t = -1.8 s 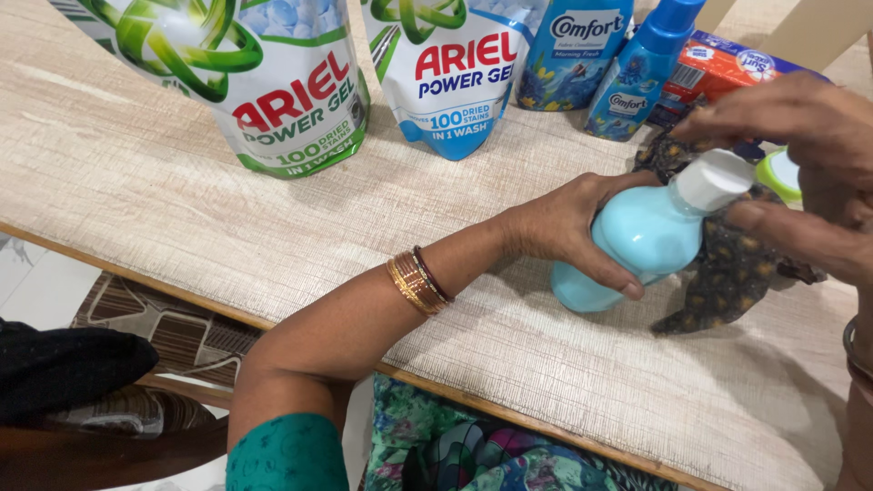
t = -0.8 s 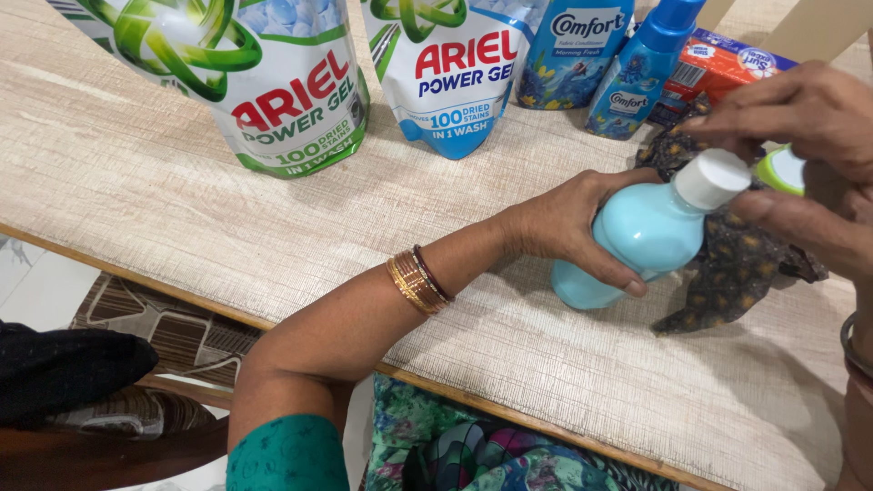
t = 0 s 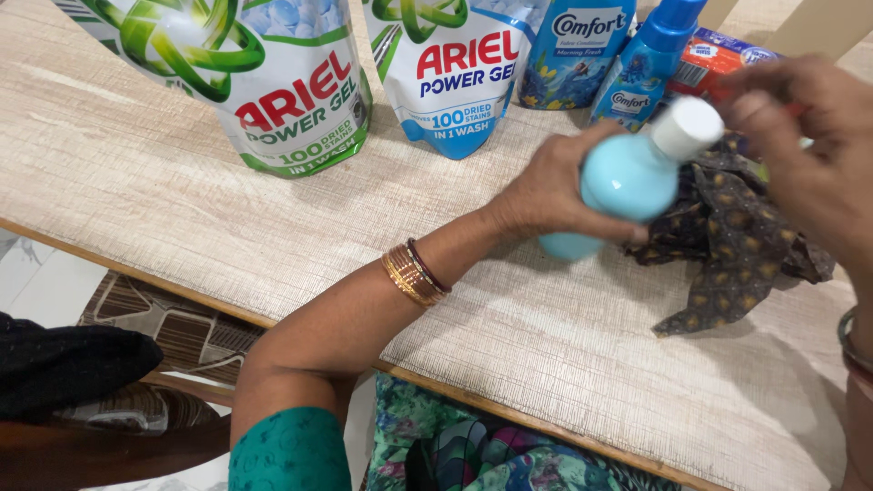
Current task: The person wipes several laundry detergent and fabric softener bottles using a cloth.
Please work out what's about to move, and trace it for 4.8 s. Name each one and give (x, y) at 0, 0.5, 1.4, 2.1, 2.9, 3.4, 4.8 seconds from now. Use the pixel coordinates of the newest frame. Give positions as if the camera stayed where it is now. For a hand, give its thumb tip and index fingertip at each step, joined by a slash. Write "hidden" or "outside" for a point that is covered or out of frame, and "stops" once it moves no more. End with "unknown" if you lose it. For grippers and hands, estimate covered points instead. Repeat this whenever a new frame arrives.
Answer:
light blue bottle with white cap: (625, 184) (571, 115) (548, 141) (596, 97) (603, 101) (603, 99) (612, 87)
dark patterned cloth: (730, 235) (689, 244) (608, 111) (654, 172) (686, 136) (644, 216) (663, 201)
left hand: (639, 242)/(639, 156) (598, 161)/(567, 81) (532, 87)/(575, 85) (607, 142)/(542, 74) (573, 119)/(560, 53) (600, 141)/(569, 59) (611, 157)/(571, 44)
right hand: (763, 88)/(742, 75) (660, 215)/(672, 162) (599, 173)/(591, 159) (647, 185)/(637, 164) (663, 157)/(687, 90) (638, 198)/(632, 166) (598, 228)/(611, 204)

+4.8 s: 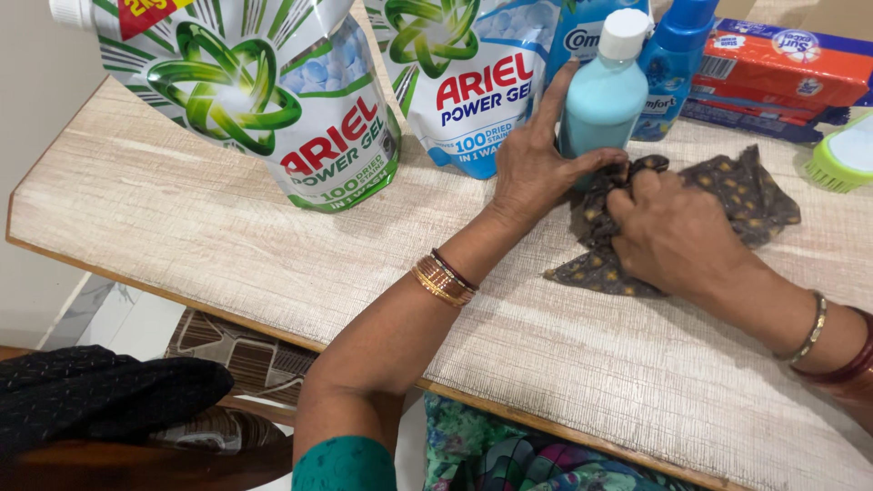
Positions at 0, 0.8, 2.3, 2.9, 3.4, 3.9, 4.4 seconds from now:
dark patterned cloth: (668, 205) (690, 220) (550, 245) (475, 86) (507, 86) (517, 132) (528, 149)
blue and white Ariel pouch: (467, 71) (475, 66) (523, 91) (524, 76) (525, 74) (532, 77) (543, 82)
left hand: (626, 163)/(572, 62) (426, 37)/(371, 20) (441, 76)/(446, 54) (394, 73)/(471, 68) (448, 98)/(484, 98) (461, 57)/outside (488, 73)/(516, 25)
right hand: (620, 233)/(631, 209) (621, 241)/(627, 236) (570, 269)/(528, 241) (494, 134)/(458, 96) (527, 136)/(504, 118) (531, 180)/(516, 155) (551, 184)/(534, 164)

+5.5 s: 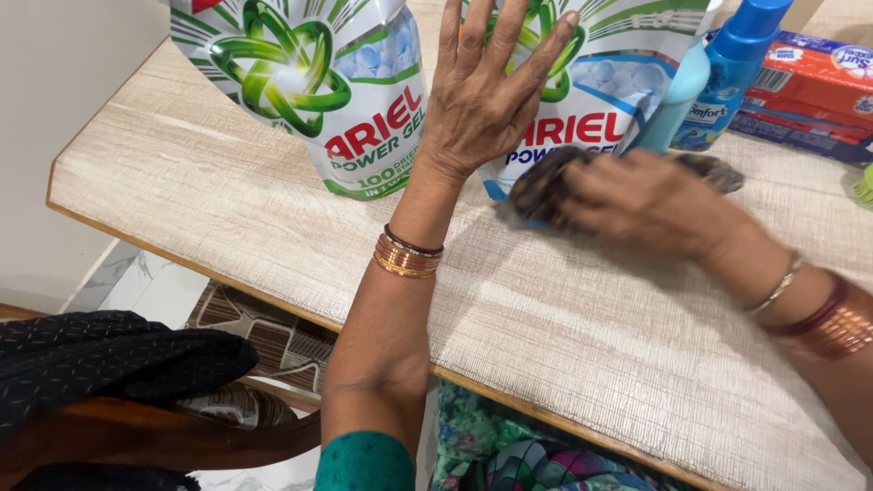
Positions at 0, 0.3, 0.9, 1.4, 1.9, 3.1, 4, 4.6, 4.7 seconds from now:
dark patterned cloth: (562, 180) (553, 184) (617, 49) (594, 91) (640, 225) stops
blue and white Ariel pouch: (587, 85) (582, 86) (570, 104) (559, 105) (570, 82) (478, 59) (511, 49) (516, 45) (509, 52)
left hand: (520, 76)/(566, 27) (528, 78)/(569, 20) (541, 79)/(572, 23) (527, 80)/(562, 23) (535, 39)/(488, 2) (462, 53)/outside (509, 118)/(426, 29) (501, 114)/(423, 25) (498, 111)/(424, 34)
right hand: (587, 217)/(563, 201) (574, 215)/(560, 200) (661, 88)/(633, 52) (617, 131)/(606, 108) (567, 269)/(546, 248) (562, 262)/(539, 238) (564, 268)/(536, 240) stops

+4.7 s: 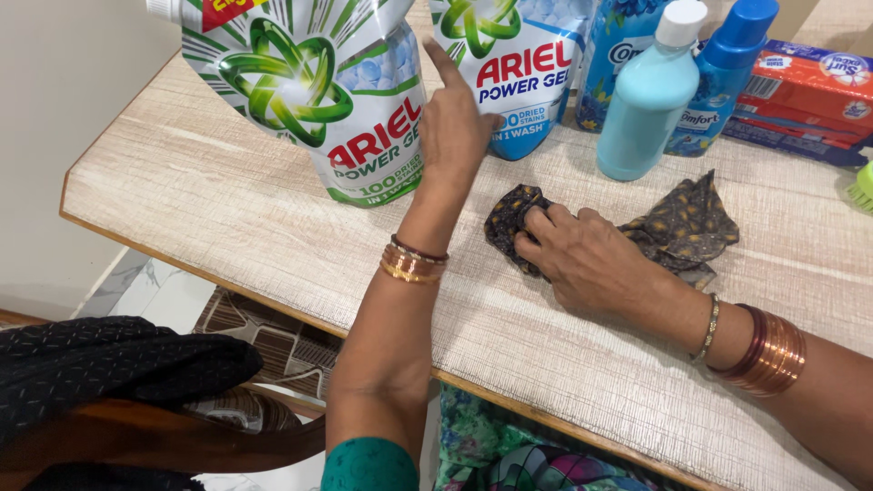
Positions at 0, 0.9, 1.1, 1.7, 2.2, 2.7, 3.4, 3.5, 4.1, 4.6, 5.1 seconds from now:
dark patterned cloth: (638, 232) (631, 235) (633, 234) (538, 159) (565, 217) (575, 108) (586, 62) (552, 119) (616, 77) (560, 20) (600, 202)
green and white Ariel pouch: (325, 87) (328, 94) (334, 96) (437, 109) (528, 111) (519, 110) (507, 118) (521, 88) (509, 106) (513, 103) (539, 91)
left hand: (498, 118)/(427, 44) (329, 149)/(315, 114) (318, 155)/(312, 109) (399, 176)/(414, 123) (462, 171)/(479, 143) (469, 139)/(490, 138) (479, 97)/(494, 33) (484, 91)/(511, 33) (488, 98)/(448, 28) (477, 117)/(399, 103) (470, 141)/(492, 38)
right hand: (556, 271)/(534, 246) (545, 273)/(523, 245) (549, 270)/(525, 247) (554, 199)/(525, 186) (530, 252)/(515, 238) (584, 148)/(565, 130) (614, 104)/(591, 78) (549, 158)/(547, 143) (680, 89)/(646, 22) (535, 49)/(518, 21) (545, 251)/(492, 236)

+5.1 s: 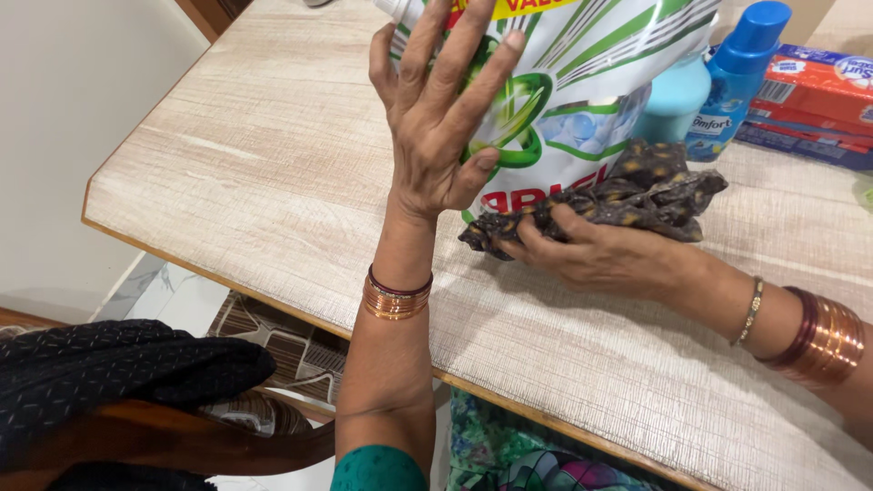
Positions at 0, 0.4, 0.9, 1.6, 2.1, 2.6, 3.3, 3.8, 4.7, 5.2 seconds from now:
dark patterned cloth: (614, 205) (611, 195) (616, 56) (580, 164) (593, 178) (595, 97) (569, 119) (481, 57) (657, 79) (612, 231)
green and white Ariel pouch: (559, 98) (558, 94) (550, 107) (565, 91) (563, 97) (541, 108) (532, 93) (529, 123) (545, 105) (561, 100)
left hand: (490, 148)/(511, 49) (497, 139)/(542, 52) (522, 86)/(535, 24) (523, 95)/(539, 27) (527, 94)/(539, 32) (525, 92)/(543, 32) (520, 109)/(517, 36) (481, 128)/(423, 96) (550, 132)/(548, 50) (534, 107)/(520, 35)
right hand: (560, 254)/(508, 239) (525, 237)/(494, 207) (667, 54)/(630, 14) (578, 195)/(569, 160) (584, 216)/(563, 215) (621, 151)/(598, 127) (572, 164)/(576, 151) (502, 114)/(468, 84) (658, 107)/(639, 77) (626, 243)/(607, 240)

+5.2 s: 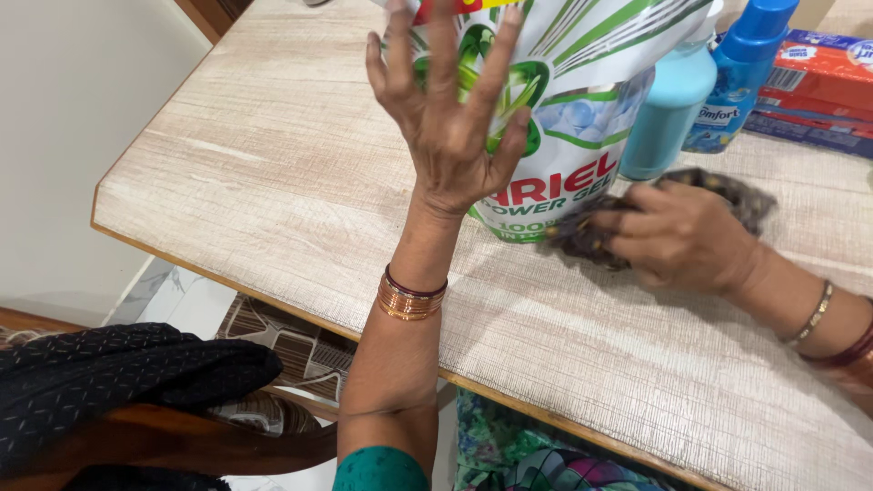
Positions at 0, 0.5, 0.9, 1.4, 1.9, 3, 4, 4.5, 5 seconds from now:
dark patterned cloth: (614, 225) (629, 227) (677, 262) (576, 398) (543, 345) (495, 89) (550, 207) (633, 238) (598, 117)
green and white Ariel pouch: (557, 93) (559, 88) (576, 98) (513, 130) (521, 130) (540, 115) (565, 108) (568, 103) (551, 94)
left hand: (528, 101)/(512, 26) (527, 74)/(403, 23) (513, 84)/(403, 33) (512, 99)/(485, 35) (425, 133)/(450, 89) (401, 99)/(479, 64) (501, 147)/(513, 25) (519, 123)/(521, 23) (545, 110)/(521, 29)
right hand: (628, 238)/(608, 235) (644, 211)/(636, 119) (670, 234)/(635, 184) (576, 379)/(494, 268) (570, 350)/(508, 276) (525, 137)/(514, 105) (557, 213)/(555, 202) (548, 274)/(526, 262) (634, 147)/(621, 132)

